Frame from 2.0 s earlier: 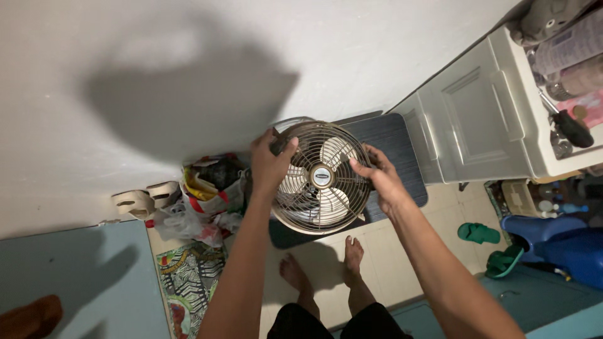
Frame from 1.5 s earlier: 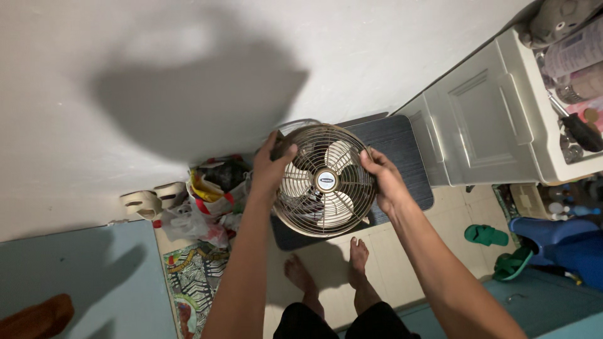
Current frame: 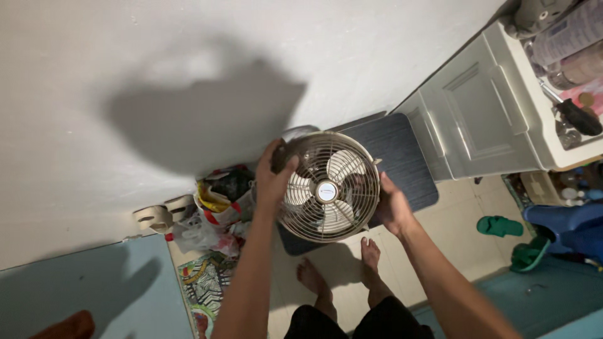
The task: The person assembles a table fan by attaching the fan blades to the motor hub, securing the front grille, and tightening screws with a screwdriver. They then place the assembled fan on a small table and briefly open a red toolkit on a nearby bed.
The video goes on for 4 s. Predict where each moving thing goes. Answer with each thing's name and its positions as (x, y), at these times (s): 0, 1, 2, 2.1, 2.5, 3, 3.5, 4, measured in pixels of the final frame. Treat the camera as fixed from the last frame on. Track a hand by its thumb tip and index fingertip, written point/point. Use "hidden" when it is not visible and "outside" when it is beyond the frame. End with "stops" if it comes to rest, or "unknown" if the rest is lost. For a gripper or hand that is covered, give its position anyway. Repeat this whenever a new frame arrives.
left hand: (296, 157)/(279, 138) (338, 243)/(341, 158) (314, 211)/(270, 187) (291, 201)/(262, 190) (295, 200)/(263, 184) (292, 205)/(256, 195) (293, 207)/(252, 196) (293, 207)/(274, 197)
right hand: (383, 173)/(363, 171) (382, 181)/(361, 181) (380, 184)/(366, 178) (379, 185)/(366, 178) (377, 184)/(362, 181) (378, 203)/(367, 191) (361, 228)/(368, 202) (392, 188)/(369, 183)

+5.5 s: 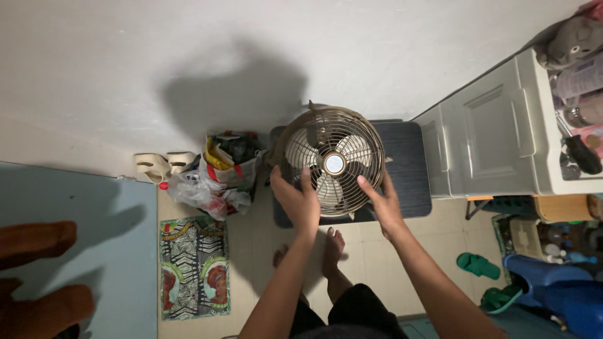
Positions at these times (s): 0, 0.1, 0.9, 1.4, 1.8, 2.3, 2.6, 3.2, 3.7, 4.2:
left hand: (306, 169)/(276, 166) (307, 170)/(277, 166) (303, 164)/(274, 163) (306, 169)/(278, 165) (301, 173)/(273, 166) (298, 175)/(277, 169) (297, 175)/(276, 170) (298, 175)/(281, 173) (321, 191)/(295, 197) (319, 192)/(295, 191)
right hand: (362, 180)/(379, 165) (361, 179)/(379, 164) (360, 177)/(378, 165) (363, 181)/(379, 167) (357, 188)/(378, 170) (357, 186)/(393, 167) (350, 159)/(379, 125) (349, 161)/(397, 141) (371, 191)/(381, 193) (364, 193)/(376, 200)

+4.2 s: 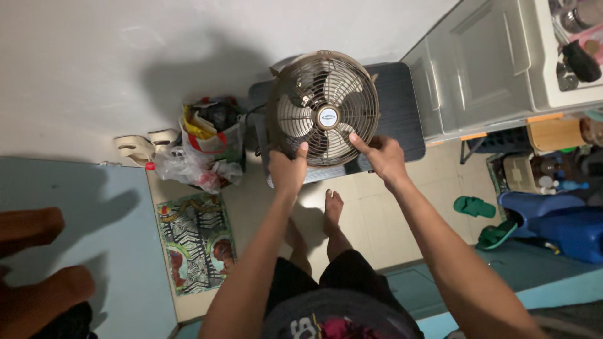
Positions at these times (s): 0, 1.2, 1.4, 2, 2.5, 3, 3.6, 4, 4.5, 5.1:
black-handled screwdriver: (575, 54) (575, 54) (575, 54) (575, 54) (575, 54) (575, 54) (575, 54) (575, 54) (571, 43) (588, 34)
left hand: (305, 144)/(282, 147) (309, 147)/(270, 136) (309, 146)/(269, 135) (305, 145)/(270, 134) (304, 142)/(268, 135) (300, 141)/(271, 133) (345, 106)/(332, 108) (540, 68)/(513, 77) (583, 81)/(576, 75) (590, 59)/outside
right hand: (351, 137)/(366, 144) (364, 136)/(365, 140) (364, 136)/(368, 137) (361, 138)/(365, 144) (361, 136)/(363, 144) (357, 139)/(363, 146) (467, 117)/(460, 112) outside (588, 63)/outside outside

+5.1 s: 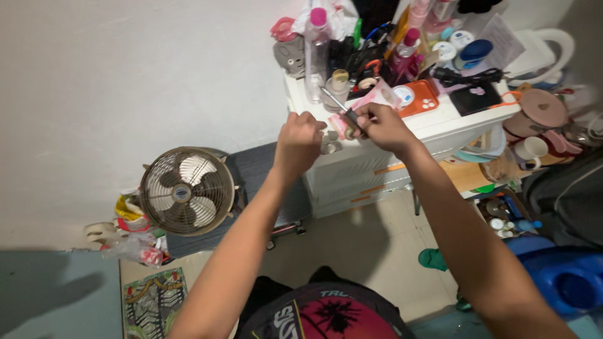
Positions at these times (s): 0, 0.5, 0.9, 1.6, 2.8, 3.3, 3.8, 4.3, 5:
black-handled screwdriver: (346, 113) (380, 121) (381, 127) (294, 147) (145, 232) (146, 236) (150, 242) (158, 246) (186, 250)
small metal screw: hidden hidden hidden hidden (89, 217) (84, 228) (103, 231) (119, 233) (169, 231)
left hand: (319, 134)/(324, 129) (329, 149)/(327, 137) (328, 129)/(329, 124) (240, 163)/(238, 161) (76, 220)/(89, 212) (71, 232)/(85, 221) (91, 231)/(107, 224) (109, 233)/(119, 226) (158, 231)/(169, 227)
right hand: (359, 120)/(354, 120) (390, 129)/(385, 124) (393, 137)/(388, 132) (303, 150)/(298, 152) (119, 241)/(122, 233) (118, 248)/(125, 238) (122, 260)/(130, 245) (134, 264)/(139, 249) (167, 262)/(174, 253)

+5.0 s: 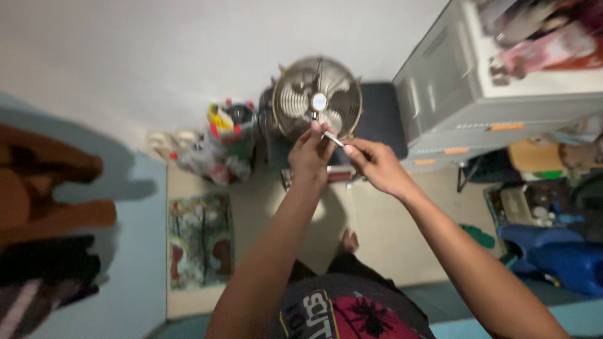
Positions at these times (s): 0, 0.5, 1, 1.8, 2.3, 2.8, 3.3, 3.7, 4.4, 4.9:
black-handled screwdriver: (347, 148) (351, 178) (348, 165) (342, 160) (339, 157) (337, 154) (334, 152) (333, 152) (328, 150) (336, 153)
small metal screw: (321, 130) (335, 168) (334, 158) (330, 152) (331, 152) hidden hidden hidden hidden hidden
left hand: (315, 127)/(318, 128) (332, 165)/(335, 168) (324, 163)/(332, 156) (318, 158)/(329, 151) (319, 154)/(329, 152) (319, 150)/(323, 151) (316, 148)/(322, 150) (321, 149)/(323, 148) (329, 154)/(330, 151) (330, 155)/(329, 152)
right hand: (347, 150)/(341, 147) (350, 176)/(346, 180) (344, 165)/(345, 165) (339, 160)/(341, 161) (336, 155)/(342, 164) (332, 152)/(339, 161) (330, 149)/(338, 158) (330, 145)/(335, 158) (332, 156)/(330, 144) (329, 150)/(337, 152)

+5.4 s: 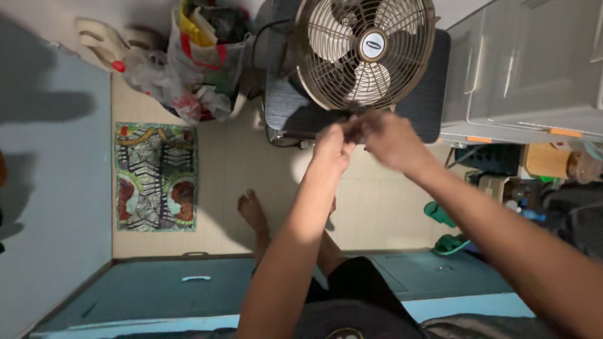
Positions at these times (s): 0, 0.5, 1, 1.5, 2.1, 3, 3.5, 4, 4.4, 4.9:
right hand: (365, 127)/(357, 123) (380, 148)/(367, 121) (361, 141)/(370, 120) (369, 139)/(373, 124) (369, 140)/(376, 127) (363, 137)/(377, 126) (365, 140)/(374, 141) (364, 155)/(372, 132) (358, 142)/(380, 131) (367, 135)/(369, 144)

